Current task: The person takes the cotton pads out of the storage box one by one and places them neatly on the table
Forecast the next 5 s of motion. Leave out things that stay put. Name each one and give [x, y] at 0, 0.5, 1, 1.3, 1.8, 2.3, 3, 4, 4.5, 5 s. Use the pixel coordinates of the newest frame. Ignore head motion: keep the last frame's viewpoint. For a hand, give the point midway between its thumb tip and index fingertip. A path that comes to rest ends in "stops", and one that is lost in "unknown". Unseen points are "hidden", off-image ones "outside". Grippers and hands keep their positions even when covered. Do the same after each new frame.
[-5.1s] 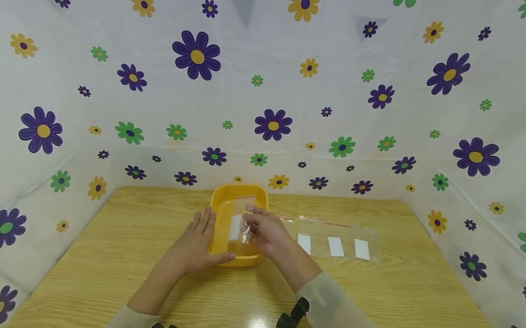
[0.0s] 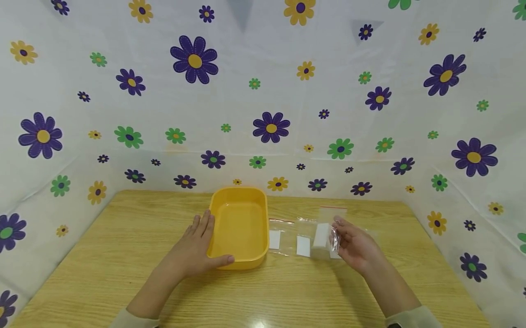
clear zip bag with white cotton pad: [327, 232] [336, 234] [340, 235] [343, 235] [347, 235] [354, 238] [368, 241] [385, 245] hidden hidden
right hand: [322, 217] [329, 219] [335, 220] [337, 219] [341, 221] [349, 223] [360, 228] [378, 234] unknown

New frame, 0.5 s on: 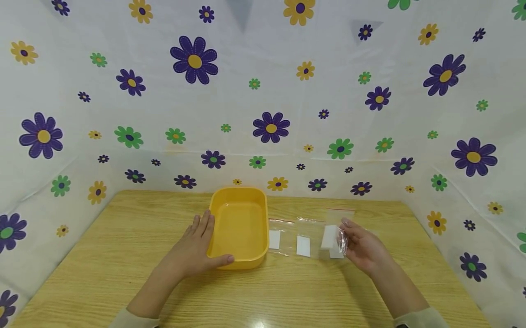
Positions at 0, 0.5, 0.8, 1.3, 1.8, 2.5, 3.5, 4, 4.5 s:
clear zip bag with white cotton pad: [335, 234] [340, 234] [342, 235] [347, 235] [353, 238] [368, 241] [385, 245] hidden hidden
right hand: [329, 219] [335, 220] [337, 219] [341, 221] [349, 223] [360, 227] [378, 234] unknown

